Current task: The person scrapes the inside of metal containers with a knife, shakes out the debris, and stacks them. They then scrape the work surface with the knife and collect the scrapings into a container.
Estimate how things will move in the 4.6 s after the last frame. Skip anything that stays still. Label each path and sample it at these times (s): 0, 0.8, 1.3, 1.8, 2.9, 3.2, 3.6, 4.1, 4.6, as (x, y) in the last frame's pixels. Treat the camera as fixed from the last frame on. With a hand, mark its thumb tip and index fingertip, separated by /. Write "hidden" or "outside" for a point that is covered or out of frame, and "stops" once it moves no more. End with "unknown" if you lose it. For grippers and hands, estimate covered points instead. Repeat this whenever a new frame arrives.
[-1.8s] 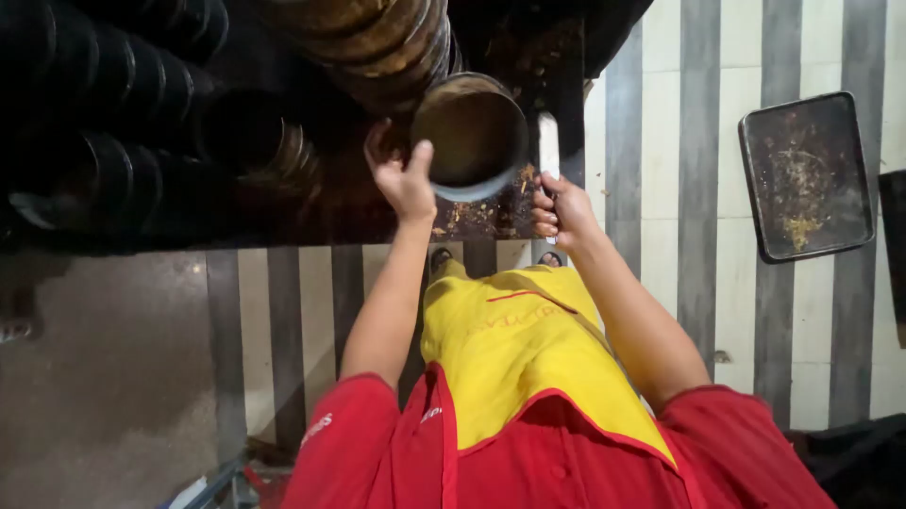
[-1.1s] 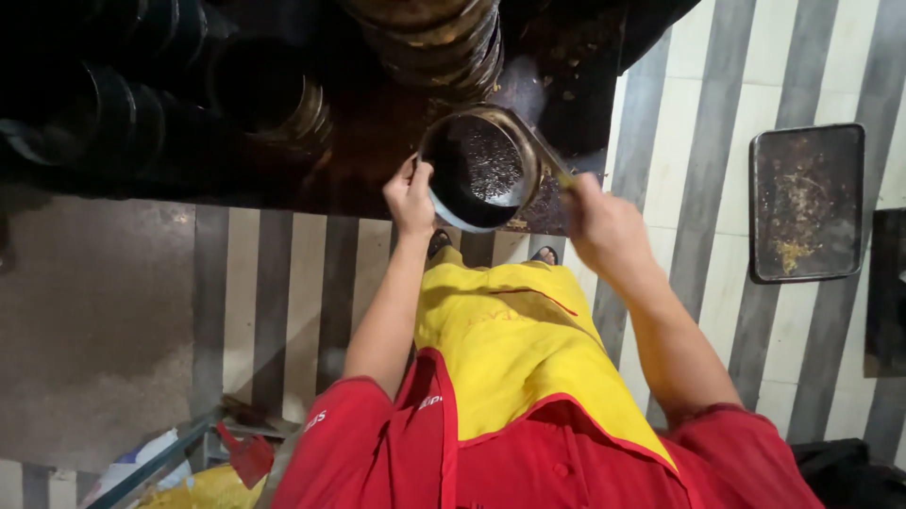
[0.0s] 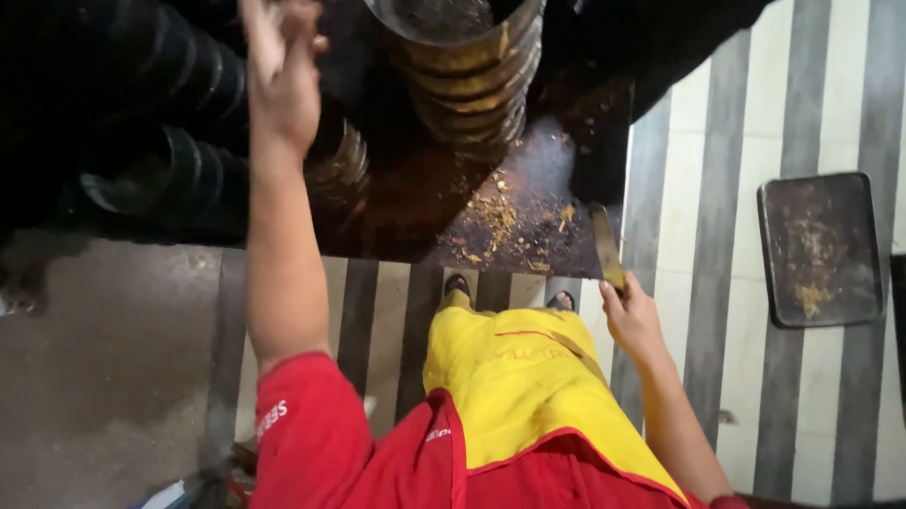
flat metal scraping knife: (607, 252) (562, 240) (551, 239) (547, 229) (590, 212) (547, 242) (559, 216) (558, 233) (559, 246)
round dark metal baking tin: (453, 14) (473, 225) (480, 217) (472, 225) (495, 226) (519, 215) (521, 213) (536, 204) (536, 208)
left hand: (298, 29)/outside (450, 258)/(452, 259) (478, 262)/(474, 262) (461, 269)/(460, 271) (477, 220)/(477, 183) (530, 192)/(539, 182) (526, 187)/(540, 174) (525, 212)/(542, 167) (530, 212)/(541, 172)
right hand: (603, 284)/(610, 282) (568, 277)/(571, 266) (554, 275)/(559, 262) (566, 269)/(567, 253) (602, 252)/(607, 248) (568, 250)/(568, 242) (565, 252)/(562, 233) (556, 267)/(559, 260) (570, 266)/(573, 253)

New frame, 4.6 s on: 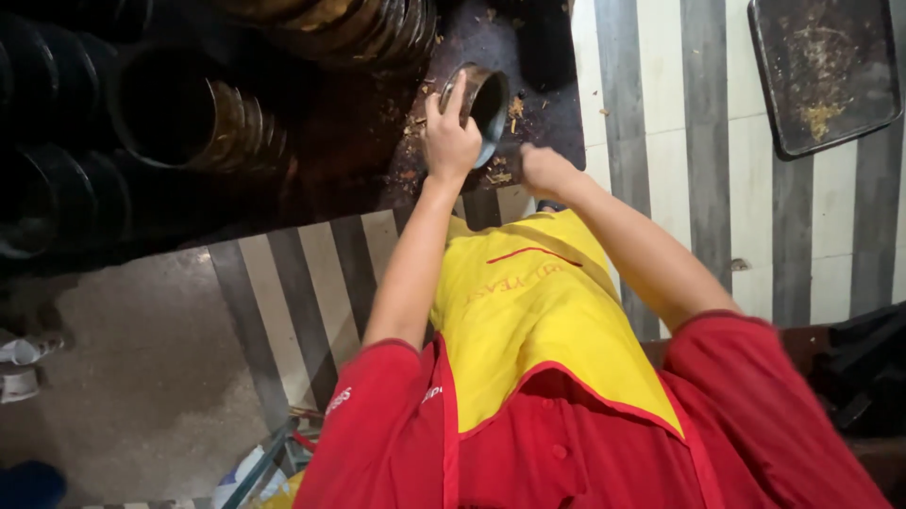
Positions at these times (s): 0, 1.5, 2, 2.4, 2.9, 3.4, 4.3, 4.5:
flat metal scraping knife: (512, 153) (525, 116) (538, 142) (511, 185) (535, 137) (537, 133) (564, 92) (553, 84)
round dark metal baking tin: (476, 116) (483, 116) (489, 123) (492, 127) (499, 131) (476, 133) (458, 87) (472, 82)
left hand: (466, 124)/(463, 74) (460, 131)/(465, 73) (468, 112)/(458, 68) (494, 131)/(449, 96) (501, 146)/(472, 89) (479, 129)/(456, 92) (438, 111)/(402, 79) (473, 112)/(444, 87)
right hand: (528, 171)/(529, 156) (527, 138)/(537, 130) (546, 167)/(552, 163) (526, 196)/(531, 190) (559, 156)/(564, 150) (565, 155)/(567, 148) (545, 126)/(546, 126) (545, 92)/(546, 96)

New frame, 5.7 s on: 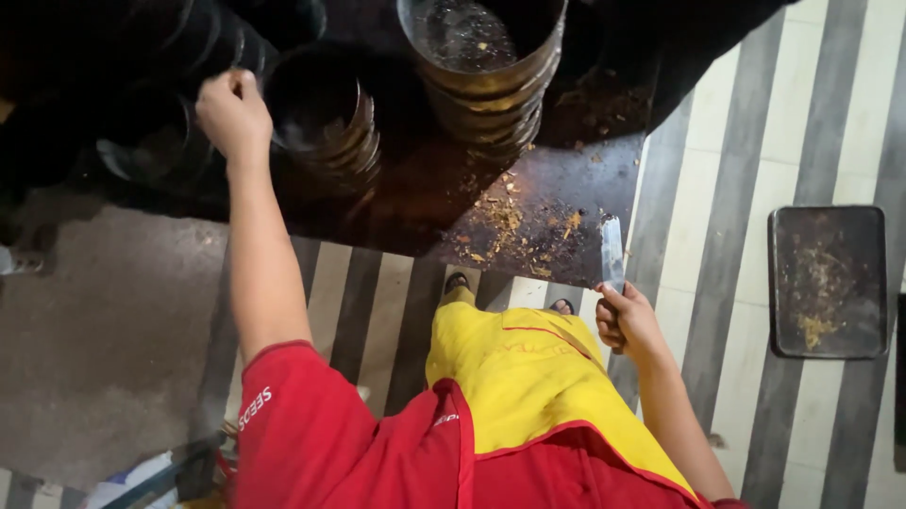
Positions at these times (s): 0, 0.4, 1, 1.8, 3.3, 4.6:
flat metal scraping knife: (612, 263) (612, 251) (553, 250) (544, 260) (583, 223) (584, 231)
round dark metal baking tin: (481, 28) (475, 42) (543, 213) (539, 215) (536, 222) (531, 220)
left hand: (247, 73)/(242, 74) (417, 46)/(405, 43) (530, 222)/(538, 178) (526, 203)/(539, 173) (507, 223)/(518, 172) (506, 223)/(511, 179)
right hand: (607, 284)/(602, 289) (605, 280)/(606, 287) (574, 258)/(573, 248) (561, 261)/(567, 251) (600, 244)/(607, 245) (597, 245)/(599, 247)

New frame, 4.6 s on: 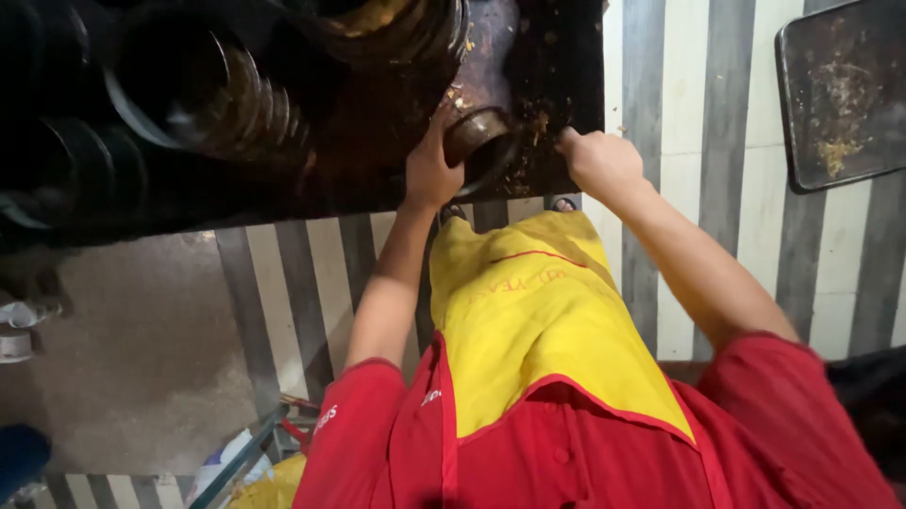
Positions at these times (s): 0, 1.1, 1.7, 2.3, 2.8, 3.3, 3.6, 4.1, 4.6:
flat metal scraping knife: (546, 136) (545, 113) (530, 139) (529, 145) (537, 125) (526, 176) (541, 126) (550, 131) (571, 101)
round dark metal baking tin: (477, 148) (493, 121) (493, 110) (498, 112) (494, 121) (499, 119) (499, 140) (493, 108) (497, 110)
left hand: (458, 154)/(445, 103) (483, 98)/(490, 71) (490, 132)/(473, 70) (469, 121)/(474, 68) (485, 148)/(485, 85) (477, 127)/(489, 79) (498, 124)/(482, 93) (474, 117)/(455, 95) (486, 150)/(463, 144)
right hand: (564, 148)/(568, 149) (557, 131)/(558, 124) (543, 160)/(536, 140) (526, 170)/(524, 161) (544, 153)/(536, 126) (548, 184)/(541, 179) (550, 161)/(540, 138) (563, 179)/(549, 161) (561, 104)/(565, 126)

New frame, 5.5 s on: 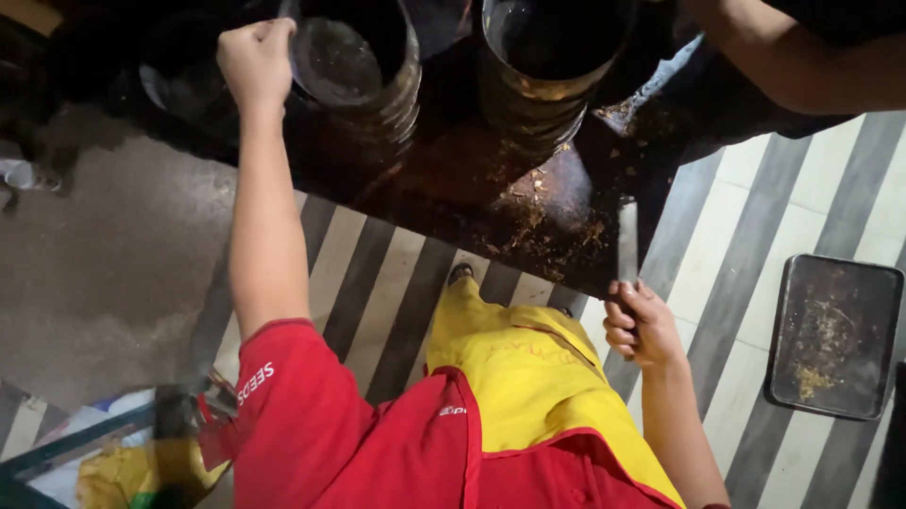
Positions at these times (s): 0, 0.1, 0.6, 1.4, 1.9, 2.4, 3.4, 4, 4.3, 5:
flat metal scraping knife: (627, 252) (619, 253) (625, 256) (575, 244) (605, 267) (588, 240) (591, 227) (598, 242) (590, 246) (602, 262)
round dark metal baking tin: (350, 51) (346, 34) (336, 31) stops
round dark metal baking tin: (552, 28) (552, 28) (551, 39) (472, 147) (564, 212) (547, 209) (521, 210) (562, 210) (580, 216) (590, 206)
left hand: (285, 21)/(289, 41) (284, 27)/(284, 47) (485, 26)/outside (409, 185)/(415, 184) (527, 228)/(532, 231) (542, 237)/(559, 236) (512, 260)/(508, 257) (523, 209)/(516, 173) (579, 207)/(598, 180) (577, 197)/(604, 175)
right hand: (631, 282)/(619, 291) (622, 284)/(611, 294) (621, 286)/(613, 295) (572, 275)/(568, 280) (601, 291)/(609, 285) (586, 287)/(598, 274) (580, 265)/(589, 253) (608, 276)/(617, 272) (597, 265)/(601, 256) (605, 274)/(611, 271)

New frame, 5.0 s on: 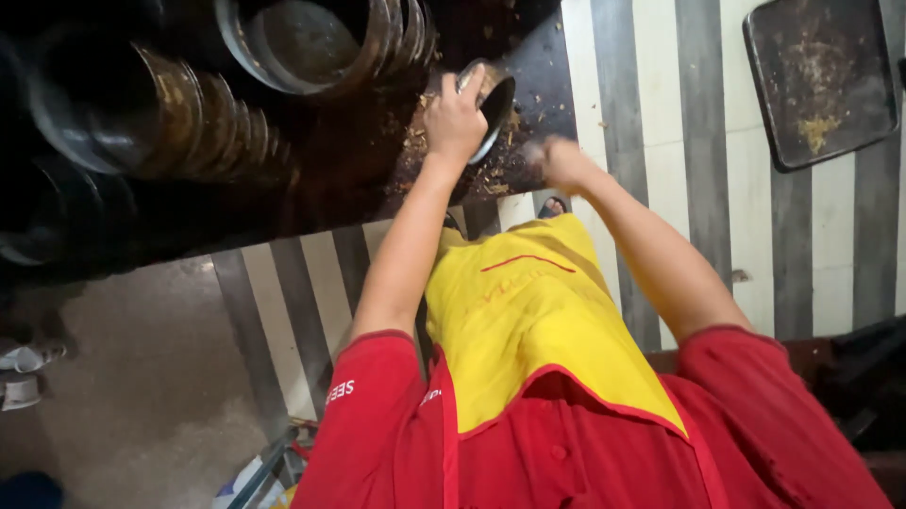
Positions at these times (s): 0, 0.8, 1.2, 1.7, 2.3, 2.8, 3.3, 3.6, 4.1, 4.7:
flat metal scraping knife: (535, 154) (519, 109) (514, 159) (518, 151) (514, 137) (516, 145) (531, 147) (517, 165) (534, 72) (524, 114)
round dark metal baking tin: (483, 113) (481, 120) (481, 115) (486, 125) (476, 122) (478, 117) (493, 103) (490, 110) (477, 86) (449, 150)
left hand: (472, 108)/(482, 70) (471, 105)/(481, 65) (470, 131)/(463, 66) (477, 119)/(469, 77) (471, 118)/(452, 81) (472, 139)/(448, 92) (483, 110)/(463, 83) (479, 108)/(449, 80) (480, 121)/(440, 118) (444, 136)/(408, 90)
right hand: (544, 165)/(549, 158) (530, 159)/(533, 147) (529, 151)/(531, 134) (533, 160)/(534, 147) (532, 158)/(531, 140) (533, 162)/(531, 147) (548, 160)/(543, 144) (546, 160)/(550, 137) (534, 100)/(535, 111) (554, 132)/(563, 128)

